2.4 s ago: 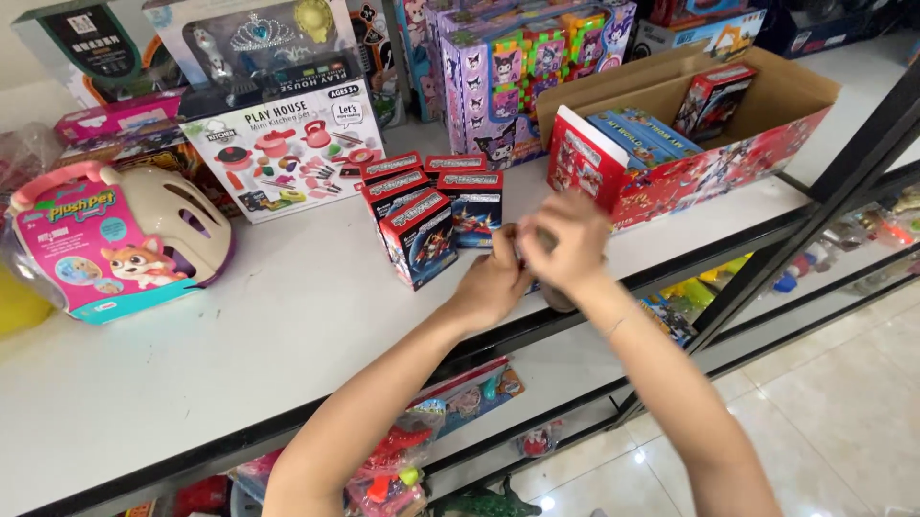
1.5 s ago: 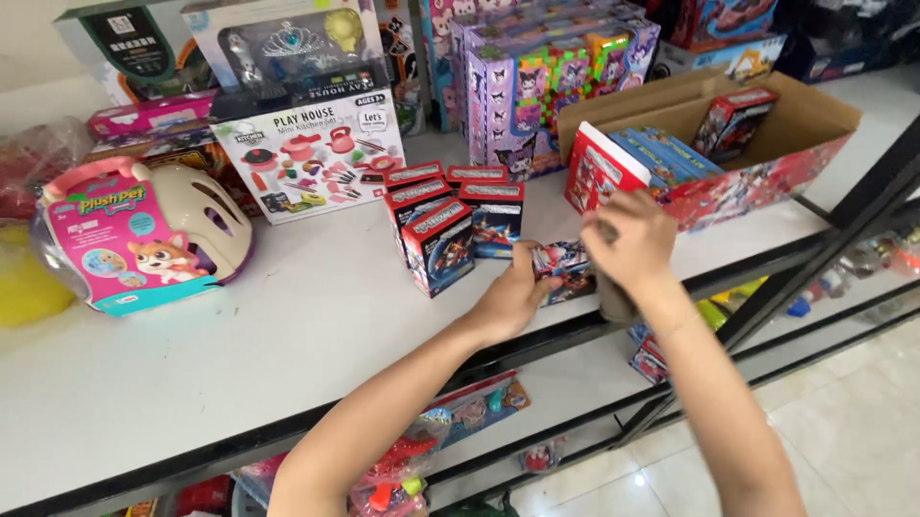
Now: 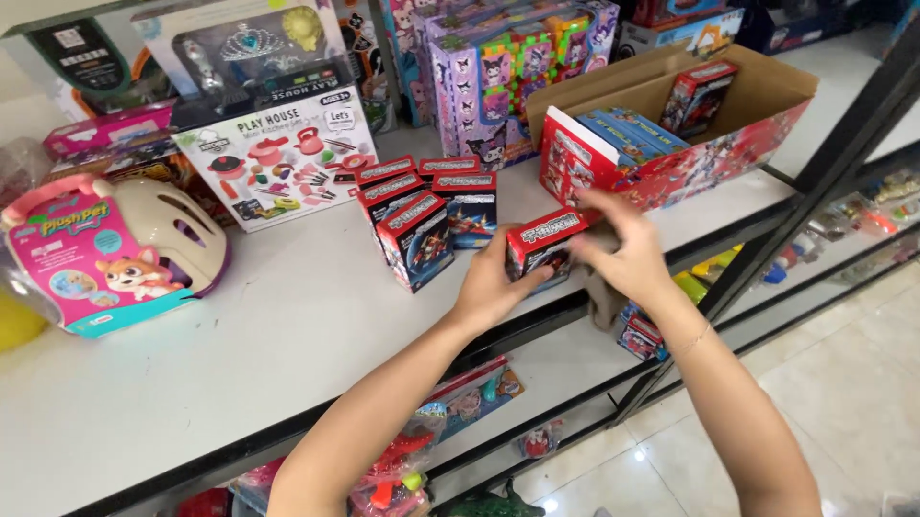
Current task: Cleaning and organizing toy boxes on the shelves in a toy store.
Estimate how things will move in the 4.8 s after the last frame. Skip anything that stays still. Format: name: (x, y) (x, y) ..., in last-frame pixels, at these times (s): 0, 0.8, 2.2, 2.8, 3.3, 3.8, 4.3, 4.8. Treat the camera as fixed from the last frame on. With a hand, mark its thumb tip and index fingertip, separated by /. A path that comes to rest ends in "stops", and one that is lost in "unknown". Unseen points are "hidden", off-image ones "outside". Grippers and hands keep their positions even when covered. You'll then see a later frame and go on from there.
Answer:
gray-brown cleaning cloth: (601, 292) (603, 240) (590, 223) (551, 274) (599, 224) (580, 246) (608, 263) (664, 255)
small red and dark blue toy box: (548, 248) (533, 241) (533, 250) (519, 273) (544, 263) (541, 267) (554, 263) (512, 178)
left hand: (550, 272)/(526, 227) (539, 261)/(514, 232) (528, 247)/(508, 209) (523, 253)/(508, 220) (544, 282)/(521, 234) (547, 286)/(496, 213) (550, 286)/(532, 233) (513, 183)/(497, 125)
right hand: (562, 255)/(569, 204) (607, 173)/(615, 186) (628, 166)/(604, 167) (514, 239)/(539, 220) (604, 153)/(563, 159) (532, 190)/(523, 211) (575, 200)/(569, 192) (654, 202)/(641, 198)

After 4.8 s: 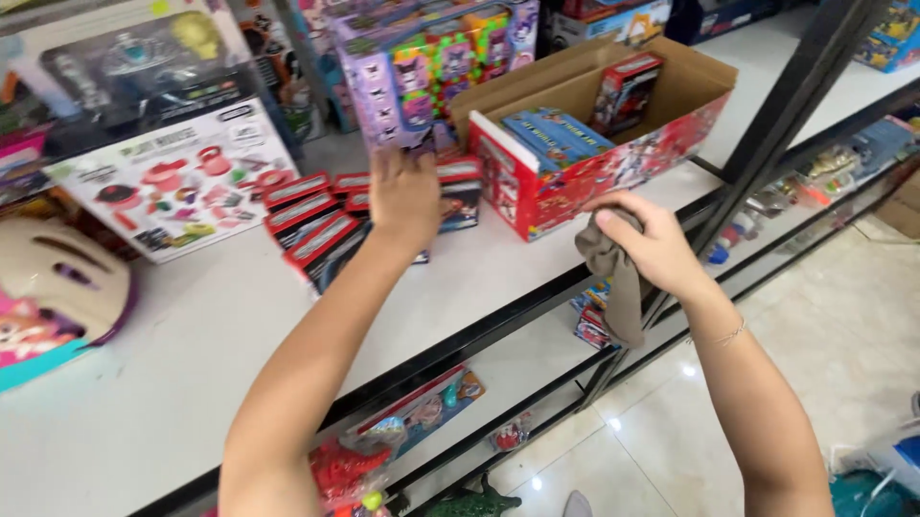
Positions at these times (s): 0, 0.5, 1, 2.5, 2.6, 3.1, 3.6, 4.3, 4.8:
gray-brown cleaning cloth: (615, 273) (721, 135) (734, 104) (493, 281) (445, 326) (462, 289) (440, 328) (439, 332) (451, 310)
small red and dark blue toy box: (627, 92) (627, 92) (645, 79) hidden hidden (473, 253) hidden hidden hidden
left hand: (456, 200)/(433, 139) (629, 114)/(602, 100) (628, 92)/(621, 89) (449, 309)/(437, 269) (448, 315)/(439, 276) (445, 323)/(449, 290) (432, 314)/(414, 258) (430, 321)/(440, 284) (433, 317)/(436, 274)
right hand: (601, 217)/(589, 212) (720, 69)/(730, 41) (673, 75)/(672, 66) (374, 268)/(400, 261) (378, 266)/(399, 252) (344, 307)/(361, 294) (379, 260)/(396, 248) (372, 269)/(392, 255) (373, 257)/(392, 245)

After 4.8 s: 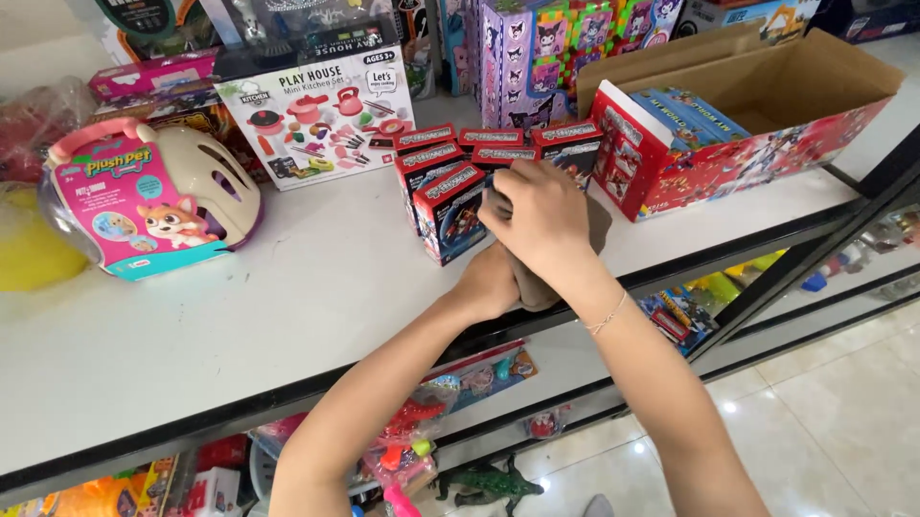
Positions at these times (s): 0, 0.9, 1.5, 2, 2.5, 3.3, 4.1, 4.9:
gray-brown cleaning cloth: (553, 258) (642, 280) (607, 273) (613, 269) (593, 239) (562, 243) (590, 241) (616, 257)
small red and dark blue toy box: hidden (556, 240) (545, 246) (555, 238) (543, 214) (528, 221) (553, 264) (542, 267)
left hand: (520, 271)/(531, 230) (549, 274)/(521, 198) (546, 270)/(507, 243) (548, 271)/(508, 235) (538, 249)/(508, 220) (536, 244)/(517, 180) (549, 294)/(508, 205) (556, 311)/(530, 235)
right hand: (490, 197)/(508, 189) (563, 260)/(578, 210) (541, 195)/(556, 207) (587, 183)/(591, 182) (583, 203)/(599, 173) (539, 223)/(552, 170) (567, 204)/(578, 184) (534, 258)/(547, 243)

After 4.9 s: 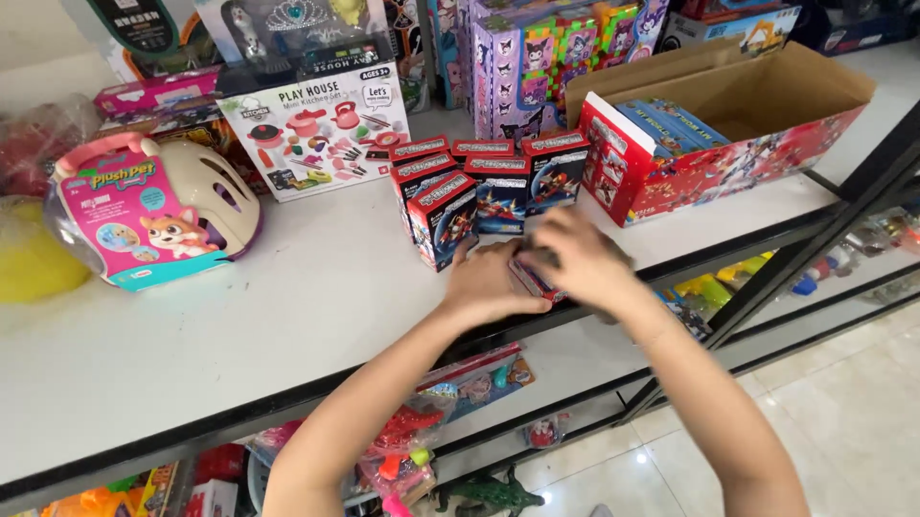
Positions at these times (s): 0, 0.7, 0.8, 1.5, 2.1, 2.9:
gray-brown cleaning cloth: (607, 261) (615, 254) (613, 252) (559, 251) (597, 280) (619, 281)
small red and dark blue toy box: (535, 273) (557, 248) (556, 247) (530, 260) (551, 212) (493, 221)
left hand: (548, 316)/(523, 242) (528, 302)/(545, 224) (542, 296)/(542, 221) (536, 285)/(503, 197) (541, 269)/(508, 215) (522, 277)/(512, 238)
right hand: (526, 264)/(538, 249) (613, 201)/(618, 181) (616, 198)/(622, 181) (535, 242)/(552, 243) (563, 233)/(574, 197) (516, 233)/(542, 179)

